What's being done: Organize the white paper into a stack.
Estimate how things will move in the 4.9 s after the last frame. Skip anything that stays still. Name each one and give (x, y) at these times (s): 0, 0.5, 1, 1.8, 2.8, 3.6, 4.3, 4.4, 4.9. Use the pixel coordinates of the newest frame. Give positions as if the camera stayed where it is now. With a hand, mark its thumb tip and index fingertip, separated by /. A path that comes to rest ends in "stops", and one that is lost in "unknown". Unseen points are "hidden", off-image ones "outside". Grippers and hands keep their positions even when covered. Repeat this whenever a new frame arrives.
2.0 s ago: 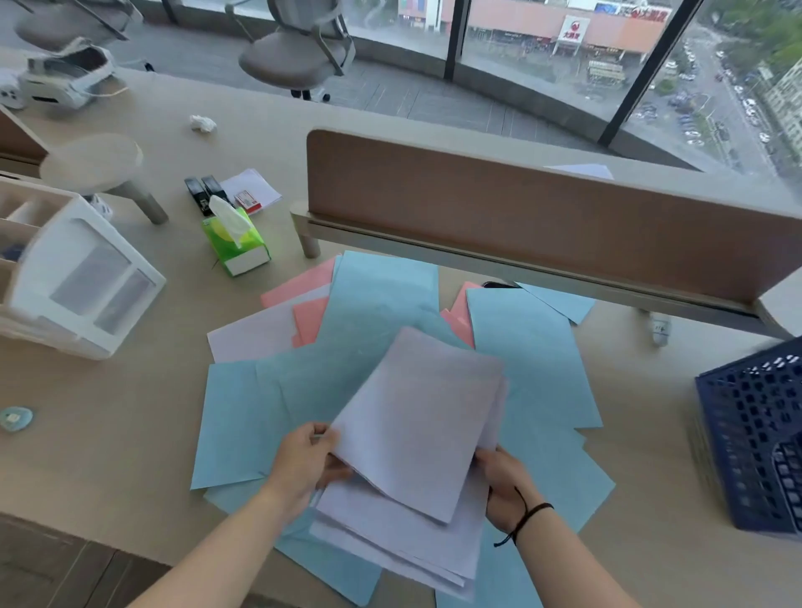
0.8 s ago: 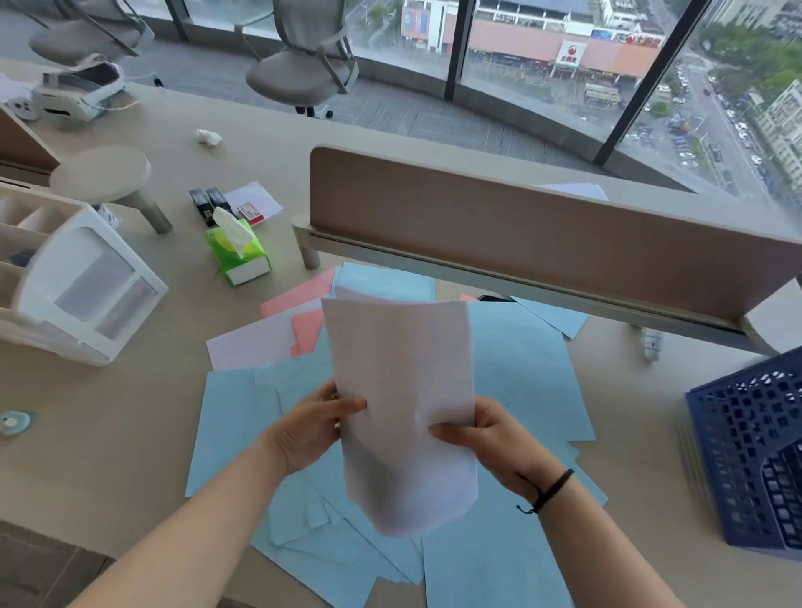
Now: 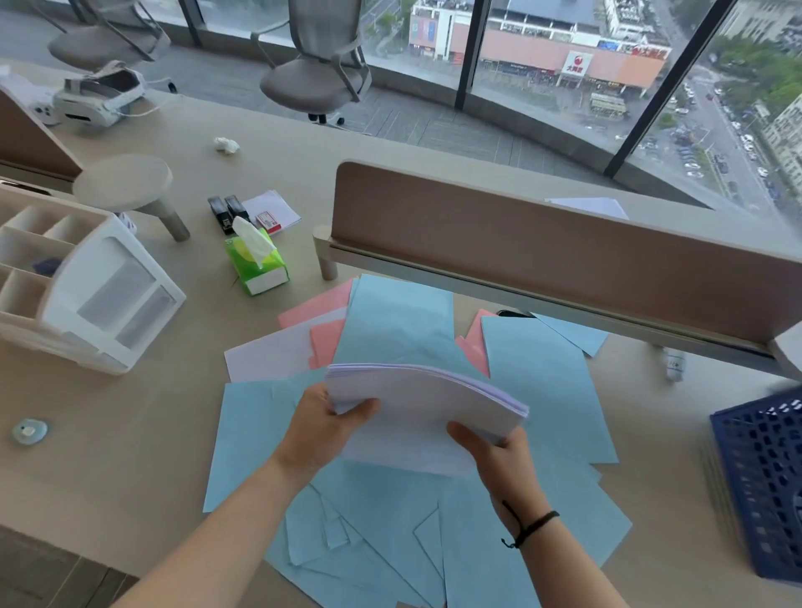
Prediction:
stack of white paper: (420, 414) (405, 415) (386, 372) (379, 430) (395, 449) (443, 416) (440, 411) (443, 414) (429, 413)
single white sheet: (273, 351) (273, 351) (273, 351) (288, 345) (388, 427) hidden hidden hidden hidden
left hand: (377, 404)/(384, 384) (356, 420)/(360, 408) (324, 349)/(332, 341) (294, 348)/(274, 347) (415, 480)/(413, 480) (395, 416)/(402, 393) (405, 394)/(399, 372) (408, 379)/(400, 368) (378, 344)/(366, 373)
right hand: (450, 430)/(453, 405) (438, 436)/(445, 417) (424, 389)/(425, 393) (418, 427)/(415, 422) (450, 411)/(421, 427) (474, 442)/(480, 422) (497, 422)/(500, 411) (507, 405)/(502, 412) (517, 385)/(517, 422)

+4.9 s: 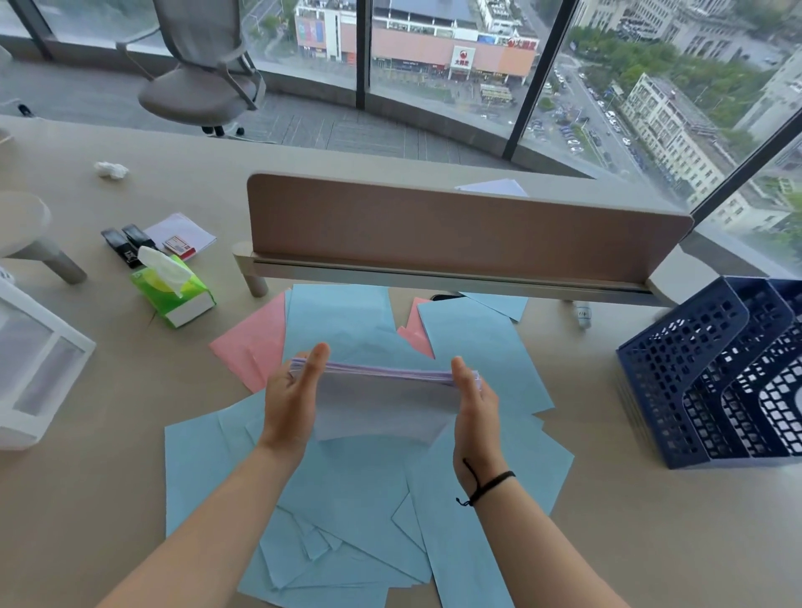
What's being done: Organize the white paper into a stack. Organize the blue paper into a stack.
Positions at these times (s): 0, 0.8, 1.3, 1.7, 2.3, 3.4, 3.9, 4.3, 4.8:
stack of white paper: (382, 399) (387, 397) (461, 419) (583, 490) (625, 514) (630, 482) stops
stack of blue paper: (451, 520) (451, 520) (451, 520) (451, 520) (451, 520) (486, 498) (479, 493) (478, 484) (439, 460)
left hand: (321, 346)/(315, 377) (353, 399)/(353, 390) (432, 392)/(432, 382) (544, 456)/(548, 441) (576, 478)/(575, 454) (443, 457)/(399, 443) (445, 463)/(399, 448) (453, 474)/(435, 473) (396, 451)/(398, 440)
right hand: (455, 356)/(462, 390) (433, 390)/(436, 378) (509, 451)/(508, 436) (631, 503)/(636, 496) (687, 518)/(693, 508) (502, 461)/(530, 419) (506, 471)/(533, 438) (506, 478)/(544, 458) (493, 445)/(523, 432)

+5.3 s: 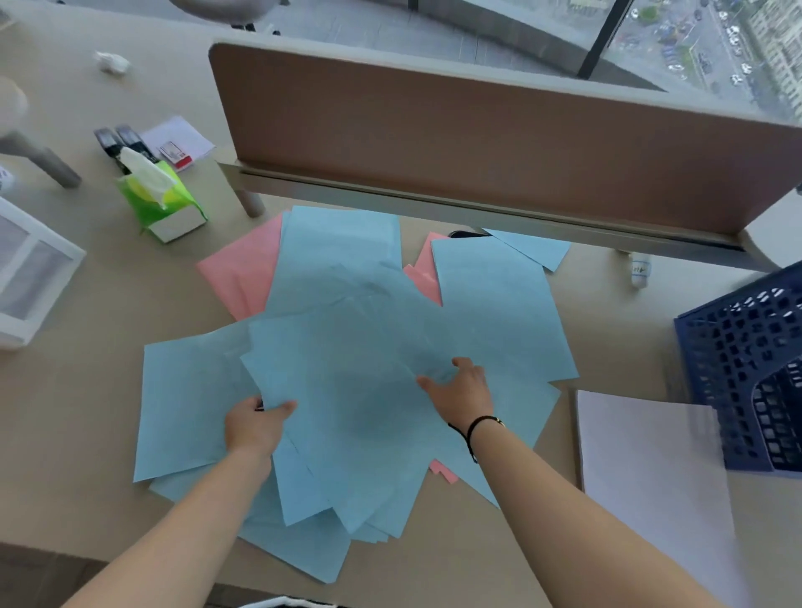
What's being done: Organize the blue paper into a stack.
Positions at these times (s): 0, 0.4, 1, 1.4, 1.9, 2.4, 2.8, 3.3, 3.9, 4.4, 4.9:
stack of blue paper: (345, 407) (329, 414) (343, 433) (337, 437) (282, 425) (266, 420) (275, 420) (289, 414) (275, 407) (288, 416) (333, 442)
left hand: (294, 405)/(288, 407) (258, 402)/(258, 417) (279, 411)/(282, 433) (280, 407)/(276, 418) (221, 417)/(213, 401) (204, 408)/(202, 395) (230, 372)/(246, 355) (280, 353)/(286, 340) (244, 369)/(241, 340) (228, 398)/(228, 388) (280, 428)/(273, 410)
right hand: (420, 376)/(454, 362) (394, 390)/(432, 361) (409, 406)/(396, 407) (384, 415)/(371, 411) (377, 366)/(396, 347) (368, 372)/(395, 359) (374, 365)/(366, 352) (390, 378)/(373, 357) (414, 389)/(401, 377) (417, 419)/(407, 407) (389, 403)/(393, 410)

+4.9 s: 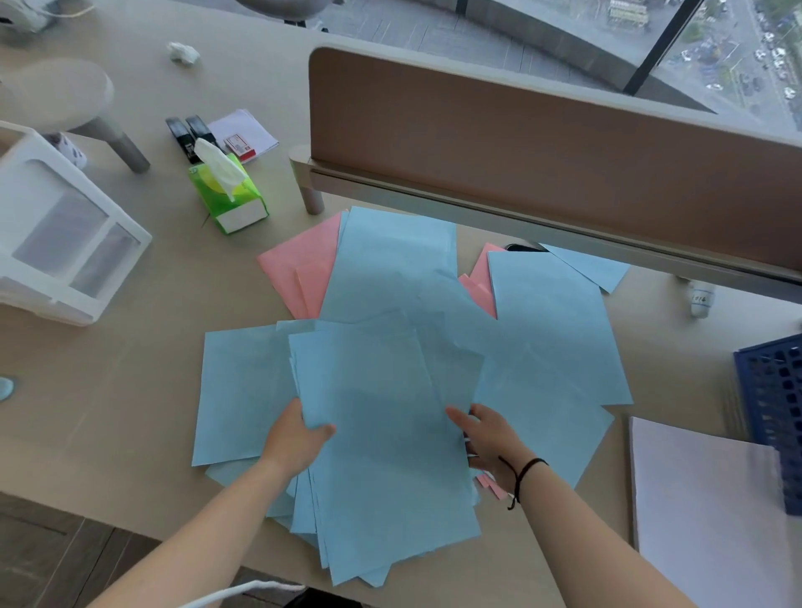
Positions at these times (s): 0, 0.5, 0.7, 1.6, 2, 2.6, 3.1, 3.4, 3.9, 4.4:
stack of blue paper: (382, 445) (406, 434) (423, 426) (457, 428) (426, 413) (442, 376) (467, 382) (487, 343) (483, 384) (476, 373)
left hand: (336, 427)/(328, 408) (347, 406)/(311, 381) (331, 377)/(286, 360) (304, 330)/(312, 328) (367, 378)/(364, 387) (393, 370)/(385, 352) (412, 367)/(415, 355) (420, 332)/(423, 318) (450, 393)/(443, 351) (427, 376)/(428, 346)
right hand: (444, 413)/(446, 419) (457, 434)/(445, 407) (472, 427)/(462, 401) (498, 420)/(487, 399) (489, 418)/(477, 395) (496, 388)/(492, 372) (513, 387)/(524, 378) (543, 367)/(552, 346) (526, 393)/(540, 367) (538, 391)/(543, 361)

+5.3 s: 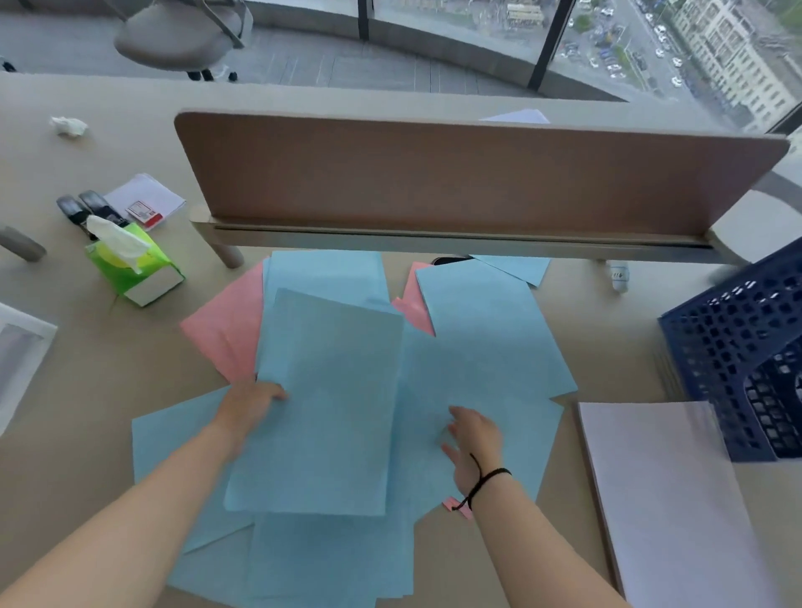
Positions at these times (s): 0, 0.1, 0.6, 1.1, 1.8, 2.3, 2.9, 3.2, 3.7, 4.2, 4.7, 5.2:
stack of blue paper: (321, 404) (322, 405) (312, 403) (329, 422) (346, 422) (336, 445) (326, 431) (375, 435) (397, 449) (400, 478) (328, 497) (318, 497)
blue sheet: (169, 432) (169, 432) (169, 432) (169, 432) (169, 432) (169, 432) (169, 432) (203, 485) (228, 530) (239, 558) hidden hidden
left hand: (287, 397)/(287, 388) (289, 394)/(286, 392) (250, 400)/(247, 391) (282, 413)/(296, 406) (304, 409)/(292, 388) (281, 428)/(290, 399) (277, 413)/(277, 388) (239, 428)/(215, 385) (239, 458)/(235, 477) (261, 492)/(268, 494) (285, 505)/(286, 494) (269, 511)/(274, 490)
right hand: (448, 412)/(452, 416) (444, 402)/(446, 404) (434, 410)/(425, 408) (424, 455)/(417, 447) (433, 456)/(426, 462) (444, 435)/(424, 424) (373, 440)/(368, 421) (427, 449)/(417, 429) (448, 468)/(444, 447) (458, 483)/(441, 463) (377, 495)/(378, 475) (455, 397)/(483, 343)

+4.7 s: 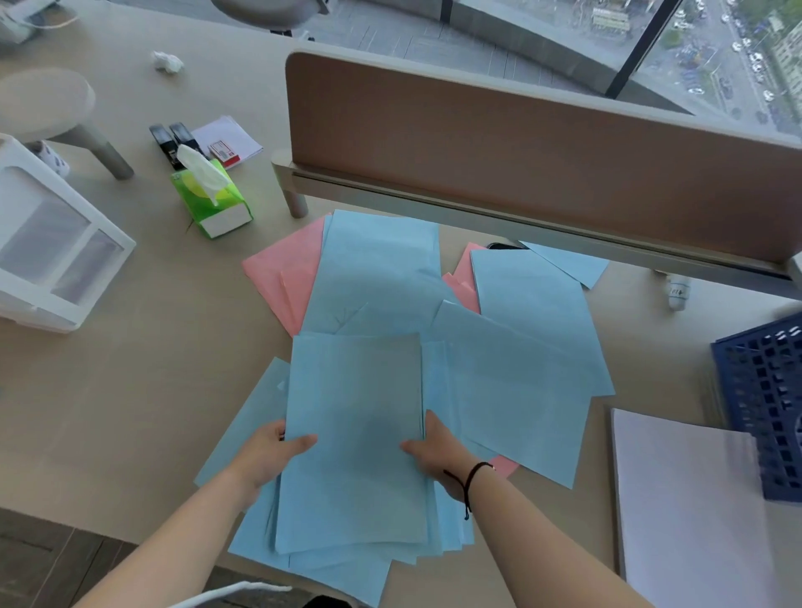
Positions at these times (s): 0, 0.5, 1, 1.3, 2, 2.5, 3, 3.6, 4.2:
stack of blue paper: (357, 441) (348, 439) (337, 434) (332, 433) (336, 415) (335, 416) (323, 410) (320, 422) (331, 418)
blue sheet: (516, 391) (509, 389) (521, 394) (524, 395) (509, 360) (428, 333) hidden hidden hidden
blue sheet: hidden hidden hidden hidden hidden hidden (434, 336) (444, 338) (496, 304)
left hand: (318, 439)/(319, 431) (303, 441)/(309, 425) (297, 433)/(302, 410) (298, 431)/(299, 411) (294, 423)/(297, 414) (301, 400)/(297, 410) (280, 412)/(284, 398) (275, 423)/(275, 413) (283, 413)/(284, 400)
right hand: (403, 449)/(405, 433) (491, 377)/(526, 332) (503, 383)/(531, 340) (513, 378)/(534, 340) (535, 370)/(530, 370) (384, 399)/(393, 399) (412, 325)/(415, 273) (479, 314)/(483, 323) (552, 316)/(557, 329)

